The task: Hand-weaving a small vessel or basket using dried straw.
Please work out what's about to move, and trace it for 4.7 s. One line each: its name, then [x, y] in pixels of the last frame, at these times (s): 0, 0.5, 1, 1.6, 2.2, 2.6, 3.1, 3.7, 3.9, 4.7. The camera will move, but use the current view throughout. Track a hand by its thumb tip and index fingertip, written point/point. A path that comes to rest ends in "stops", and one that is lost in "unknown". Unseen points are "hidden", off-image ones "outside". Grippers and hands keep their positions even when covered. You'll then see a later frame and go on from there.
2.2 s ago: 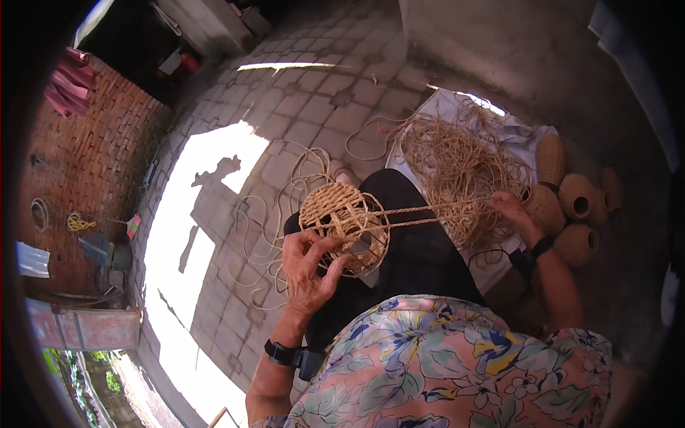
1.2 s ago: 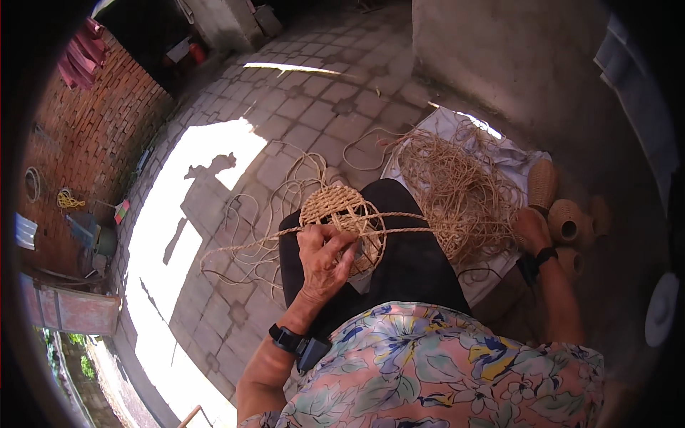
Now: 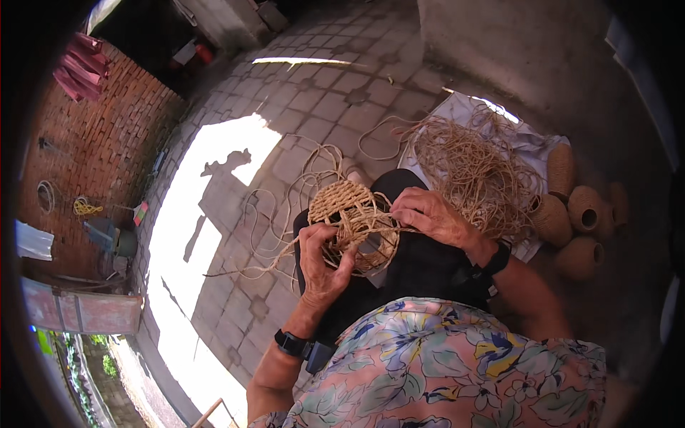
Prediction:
twisted straw weaving cord: [394, 221] [421, 231] [394, 233] [376, 236] [368, 223] [369, 202] [322, 200] [351, 237] [346, 243] [359, 283]
left hand: [350, 249]/[334, 231] [349, 241]/[349, 231] [363, 242]/[357, 232] [357, 235]/[354, 227] [350, 222]/[375, 186] [344, 223]/[352, 210] [280, 182]/[275, 173] [140, 325]/[132, 317] [145, 349]/[135, 346] [318, 240]/[311, 232]
right hand: [405, 216]/[405, 213] [507, 206]/[509, 202] [395, 238]/[403, 239] [382, 245]/[387, 241] [372, 236]/[380, 235] [380, 215]/[385, 208] [376, 228]/[380, 224] [546, 180]/[542, 173] [522, 148]/[528, 153] [377, 211]/[381, 201]

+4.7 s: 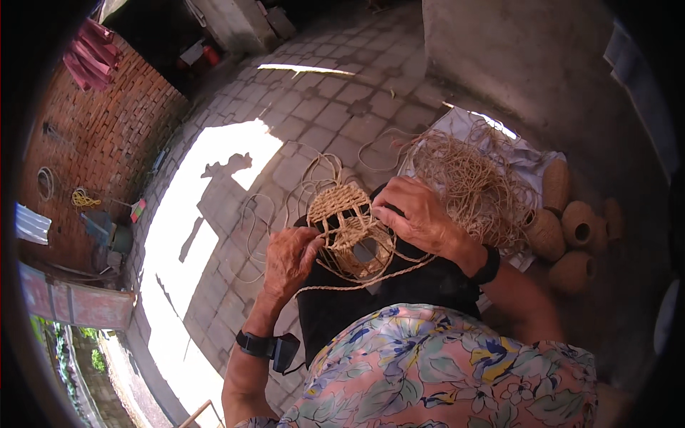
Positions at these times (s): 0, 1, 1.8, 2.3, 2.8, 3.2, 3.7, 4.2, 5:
partly woven straw basket: [351, 230] [348, 229] [351, 227] [350, 229] [347, 224] [343, 222] [343, 223] [338, 225] [340, 236]
twisted straw weaving cord: [359, 286] [376, 288] [361, 289] [357, 290] [362, 290] [362, 287] [362, 288] [351, 292] [364, 297]
left hand: [320, 243]/[314, 235] [338, 247]/[330, 237] [346, 234]/[345, 210] [349, 231]/[368, 197] [347, 237]/[342, 230] [320, 248]/[316, 241] [320, 245]/[318, 236] [302, 243]/[315, 231] [336, 271]/[335, 250]
right hand: [379, 217]/[383, 208] [376, 249]/[386, 252] [370, 249]/[380, 247] [367, 250]/[374, 244] [369, 248]/[365, 228] [374, 251]/[366, 231] [377, 248]/[370, 234] [363, 255]/[346, 240] [359, 267]/[350, 249]

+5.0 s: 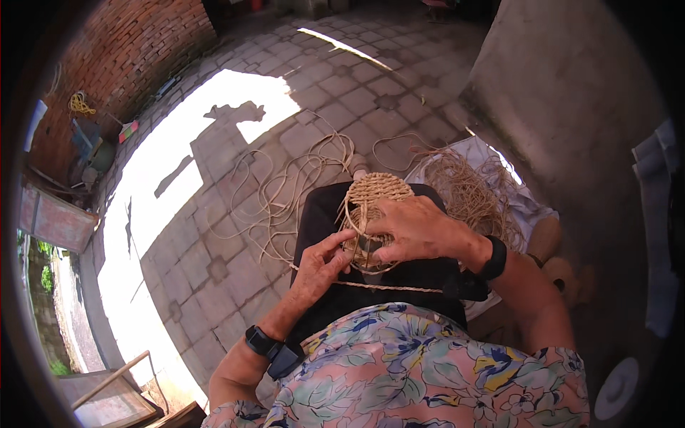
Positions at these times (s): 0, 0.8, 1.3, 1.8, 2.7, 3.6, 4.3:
twisted straw weaving cord: [375, 287] [387, 286] [398, 286] [390, 286] [407, 256] [346, 250] [388, 266]
left hand: [351, 253]/[354, 231] [355, 264]/[361, 237] [376, 268]/[369, 239] [345, 271]/[348, 250] [334, 268]/[323, 267] [292, 253]/[282, 255] [346, 259]/[340, 258]
right hand: [383, 255]/[375, 235] [387, 244]/[378, 233] [385, 242]/[378, 235] [410, 232]/[413, 219] [468, 257]/[469, 253] [408, 216]/[413, 205] [407, 223]/[412, 219]

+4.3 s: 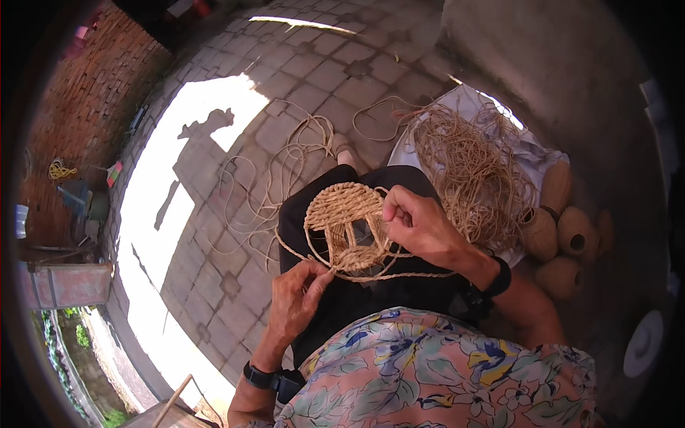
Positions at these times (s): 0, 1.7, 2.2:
twisted straw weaving cord: [375, 277] [392, 279] [381, 282]
left hand: [329, 277]/[323, 276] [374, 253]/[372, 231] [343, 244]/[384, 199]
right hand: [387, 226]/[392, 219] [398, 245]/[404, 249] [386, 245]/[392, 241]

